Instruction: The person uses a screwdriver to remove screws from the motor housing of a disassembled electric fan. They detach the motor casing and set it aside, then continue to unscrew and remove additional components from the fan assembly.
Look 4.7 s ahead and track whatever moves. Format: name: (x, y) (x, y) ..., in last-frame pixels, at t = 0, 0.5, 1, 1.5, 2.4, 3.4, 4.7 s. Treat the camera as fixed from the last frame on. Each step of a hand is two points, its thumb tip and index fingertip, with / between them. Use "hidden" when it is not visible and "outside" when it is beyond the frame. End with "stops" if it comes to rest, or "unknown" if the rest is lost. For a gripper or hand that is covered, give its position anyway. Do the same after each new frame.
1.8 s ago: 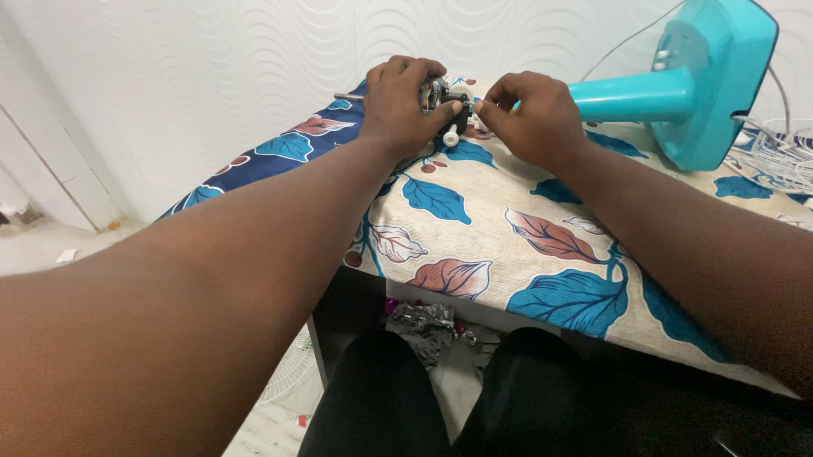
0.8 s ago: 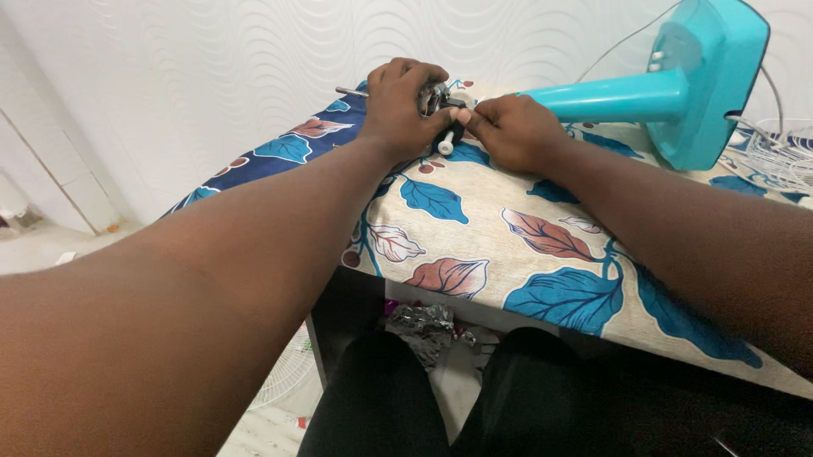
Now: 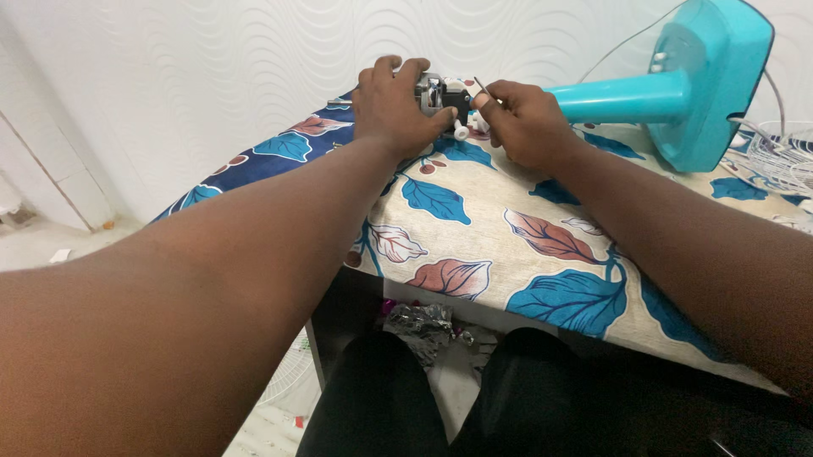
yellow-handled screwdriver: (484, 91) (488, 141) (496, 122) (496, 122) (494, 120) (490, 130) (498, 126)
right hand: (484, 103)/(483, 114) (474, 117)/(472, 126) (493, 103)/(472, 119) (490, 102)/(472, 118) (479, 99)/(475, 120) (463, 109)/(478, 116) (473, 106)/(487, 114)

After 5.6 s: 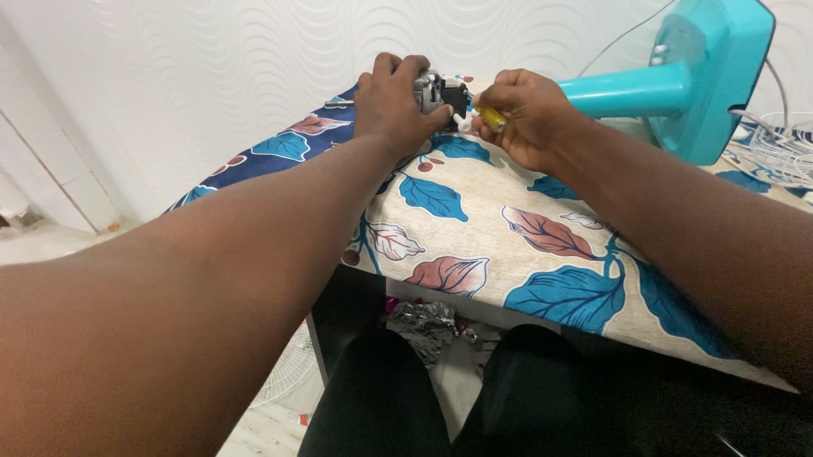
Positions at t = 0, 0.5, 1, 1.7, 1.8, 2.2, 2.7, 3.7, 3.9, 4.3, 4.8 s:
right hand: (479, 99)/(492, 89) (477, 129)/(476, 106) (478, 111)/(493, 119) (486, 116)/(488, 91) (482, 117)/(493, 96) (485, 107)/(497, 80) (482, 112)/(485, 89) (483, 100)/(495, 75) (480, 109)/(483, 73) (482, 103)/(497, 79) (485, 111)/(485, 72)

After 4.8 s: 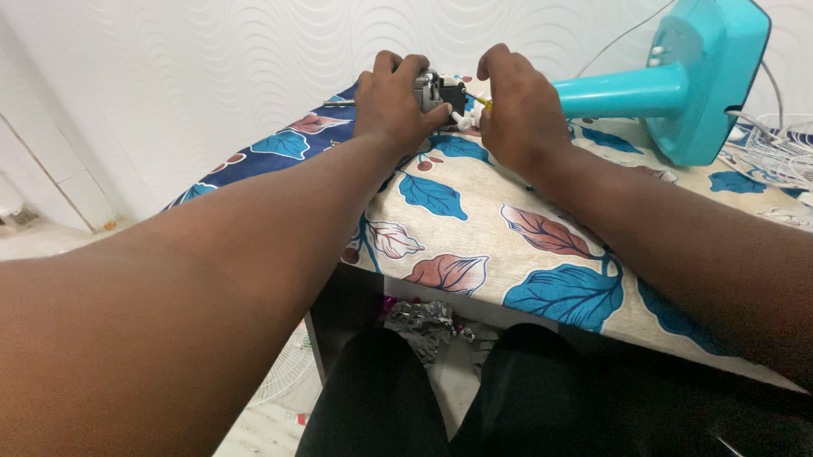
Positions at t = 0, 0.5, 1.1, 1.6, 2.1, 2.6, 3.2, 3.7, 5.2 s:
yellow-handled screwdriver: (485, 103) (476, 100) (485, 111) (493, 107) (491, 109) (501, 104) (502, 105) (488, 104) (481, 108)
left hand: (443, 114)/(424, 64) (443, 115)/(425, 65) (435, 111)/(431, 68) (451, 101)/(432, 70) (450, 105)/(433, 70) (447, 105)/(434, 71) (448, 107)/(453, 85) stops
right hand: (485, 111)/(485, 72) (478, 109)/(473, 77) (482, 119)/(478, 113) (475, 107)/(480, 111) (477, 112)/(491, 112) (480, 105)/(491, 104) (477, 107)/(491, 107) (477, 107)/(488, 103) (473, 111)/(483, 114)

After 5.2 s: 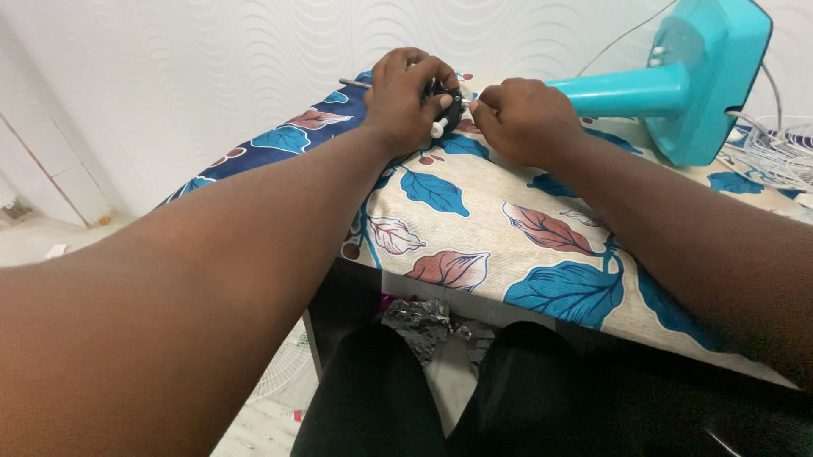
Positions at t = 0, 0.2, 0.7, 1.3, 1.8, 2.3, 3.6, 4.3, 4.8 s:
right hand: (475, 109)/(485, 112) (474, 108)/(484, 110) (468, 110)/(476, 117) (459, 86)/(473, 97) (476, 109)/(487, 107) (473, 103)/(482, 105) (451, 114)/(474, 120) (466, 108)/(482, 124) (481, 109)/(485, 92)

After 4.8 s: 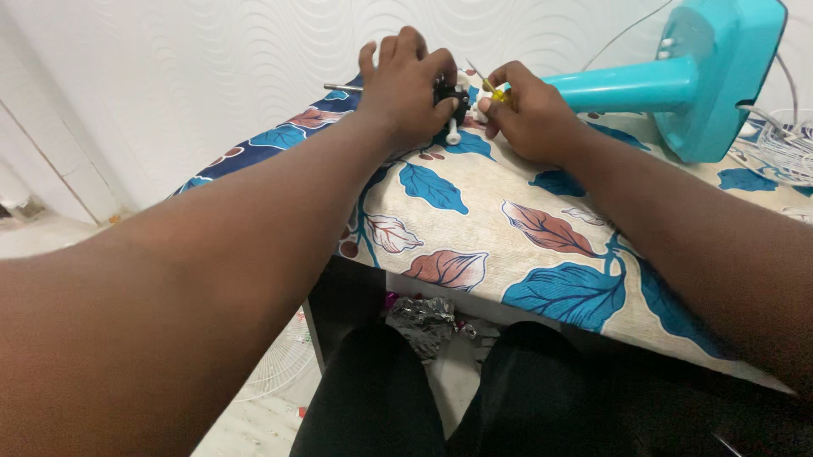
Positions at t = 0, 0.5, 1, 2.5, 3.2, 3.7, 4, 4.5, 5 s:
metal fan motor with black gearbox: (440, 95) (425, 110) stops
yellow-handled screwdriver: (495, 91) (499, 107) (504, 113) (495, 97) (495, 91) (487, 71) (483, 71) (479, 75) (479, 77)
left hand: (449, 106)/(448, 81) (449, 100)/(464, 74) (451, 93)/(461, 81) (451, 93)/(459, 77) (450, 91)/(458, 75) (455, 94)/(452, 70) (459, 92)/(454, 68) (458, 93)/(456, 52) (457, 93)/(456, 49)
right hand: (483, 104)/(488, 87) (500, 103)/(497, 113) (504, 101)/(491, 116) (489, 105)/(498, 90) (488, 92)/(495, 88) (470, 87)/(482, 92) (469, 88)/(478, 87) stops

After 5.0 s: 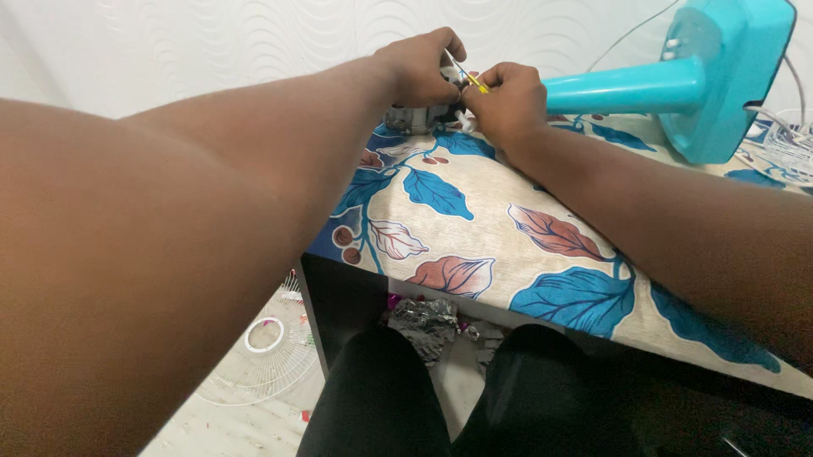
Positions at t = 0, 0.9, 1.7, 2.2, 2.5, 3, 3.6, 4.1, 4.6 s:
metal fan motor with black gearbox: (423, 112) (423, 113) (424, 112) (435, 106) (437, 102) (422, 99) stops
left hand: (456, 98)/(455, 54) (455, 98)/(456, 56) (453, 98)/(453, 56) (456, 84)/(447, 78) (459, 87)/(455, 74) (460, 124)/(448, 111) (448, 104)/(439, 102) (343, 117)/(340, 110) (334, 140)/(332, 130)
right hand: (467, 93)/(477, 90) (465, 97)/(475, 89) (467, 100)/(474, 95) (470, 107)/(480, 103) (464, 111)/(474, 105) (465, 112)/(467, 104) (464, 104)/(467, 111) (464, 110)/(464, 117) (463, 111)/(464, 116)

